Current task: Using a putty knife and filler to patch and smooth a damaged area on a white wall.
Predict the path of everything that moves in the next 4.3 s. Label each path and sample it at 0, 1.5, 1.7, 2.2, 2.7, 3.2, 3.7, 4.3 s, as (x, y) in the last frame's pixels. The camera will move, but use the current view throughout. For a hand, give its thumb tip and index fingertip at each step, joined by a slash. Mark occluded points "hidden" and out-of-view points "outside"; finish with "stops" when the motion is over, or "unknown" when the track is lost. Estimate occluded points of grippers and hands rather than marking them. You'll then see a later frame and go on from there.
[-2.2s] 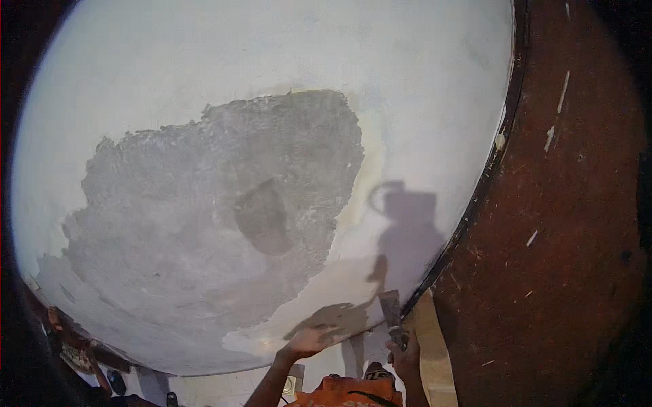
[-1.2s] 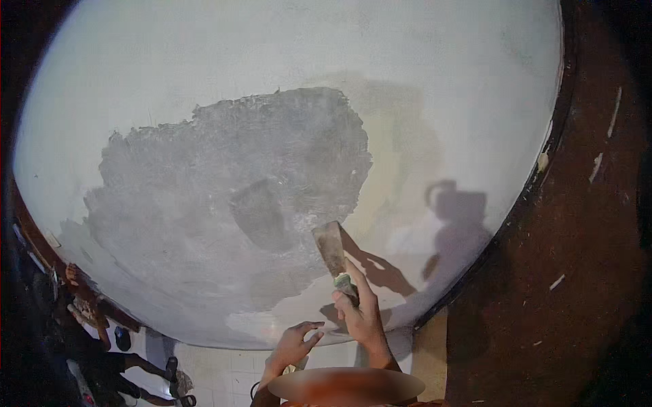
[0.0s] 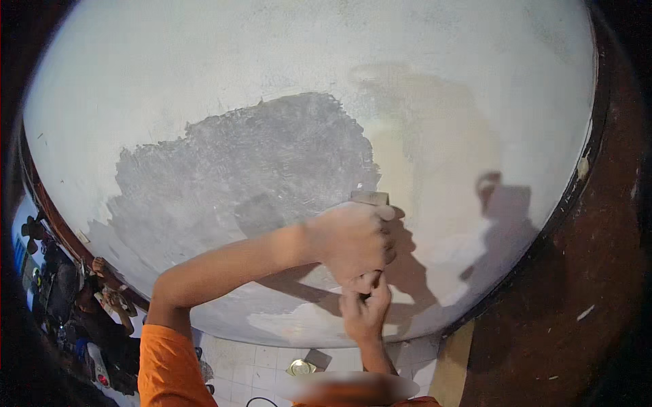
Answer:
metal putty knife with green handle: (367, 249) (372, 248) (375, 259) (372, 267) (373, 256) (377, 247) (369, 276) (380, 271)
left hand: (365, 274)/(369, 253) (368, 272)/(367, 249) (377, 286)/(375, 264) (375, 291)/(372, 271) (378, 284)/(378, 259) (392, 273)/(394, 246) (378, 306)/(371, 287) (392, 299)/(386, 275)
right hand: (349, 283)/(356, 285) (364, 276)/(365, 289) (370, 287)/(370, 298) (369, 294)/(369, 309) (371, 284)/(367, 291) (371, 279)/(370, 288) (368, 303)/(361, 314) (382, 299)/(376, 310)

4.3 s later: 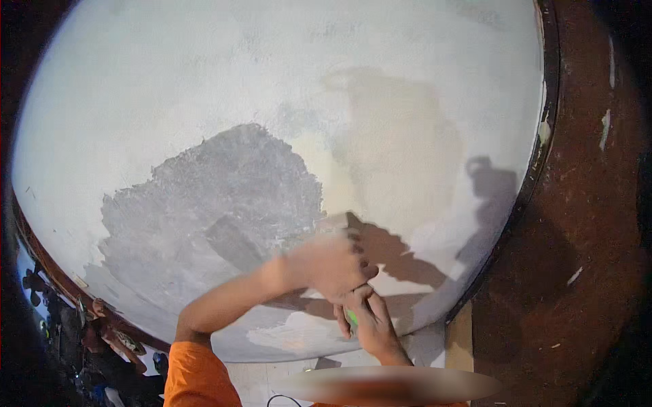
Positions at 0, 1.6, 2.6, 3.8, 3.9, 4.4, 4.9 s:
metal putty knife with green handle: (344, 268) (345, 268) (351, 247) (348, 247) (345, 230) (338, 206) (334, 200)
left hand: (362, 292)/(352, 271) (351, 299)/(351, 280) (356, 276)/(362, 253) (360, 272)/(364, 251) (361, 257)/(363, 233) (360, 237)/(363, 215) (354, 224)/(355, 200)
right hand: (350, 294)/(348, 305) (337, 306)/(338, 298) (354, 280)/(348, 277) (349, 270)/(343, 271) (351, 259)/(345, 262) (342, 249)/(342, 253) (341, 234)/(333, 237)

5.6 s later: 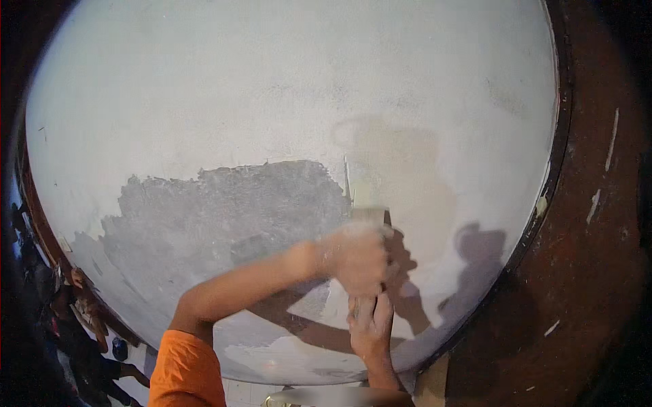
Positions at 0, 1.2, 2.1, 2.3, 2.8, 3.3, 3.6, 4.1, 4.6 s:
metal putty knife with green handle: (364, 263) (372, 261) (371, 251) (370, 220) (365, 289) (369, 278) (379, 231) (377, 239) (370, 281)
left hand: (370, 285)/(372, 268) (386, 279)/(401, 257) (389, 265)/(401, 242) (387, 251)/(394, 227) (373, 306)/(375, 291) (382, 293)/(383, 277) (397, 254)/(395, 236) (393, 262)/(393, 246) (383, 294)/(383, 281)
right hand: (365, 287)/(356, 292) (373, 285)/(363, 287) (373, 273)/(363, 281) (373, 252)/(364, 262) (362, 309)/(355, 310) (372, 297)/(361, 304) (384, 263)/(373, 271) (380, 267)/(369, 273) (372, 300)/(364, 302)

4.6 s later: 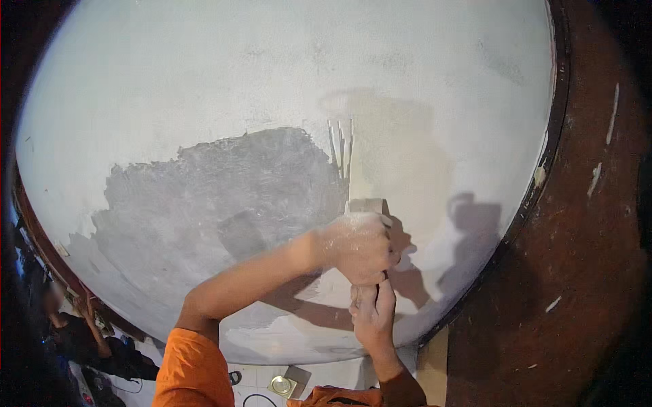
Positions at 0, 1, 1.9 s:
metal putty knife with green handle: (364, 254) (379, 197) (364, 267)
left hand: (378, 268)/(377, 254) (397, 217)/(395, 198) (376, 273)/(367, 262)
right hand: (367, 275)/(359, 278) (388, 225)/(375, 238) (370, 283)/(362, 290)

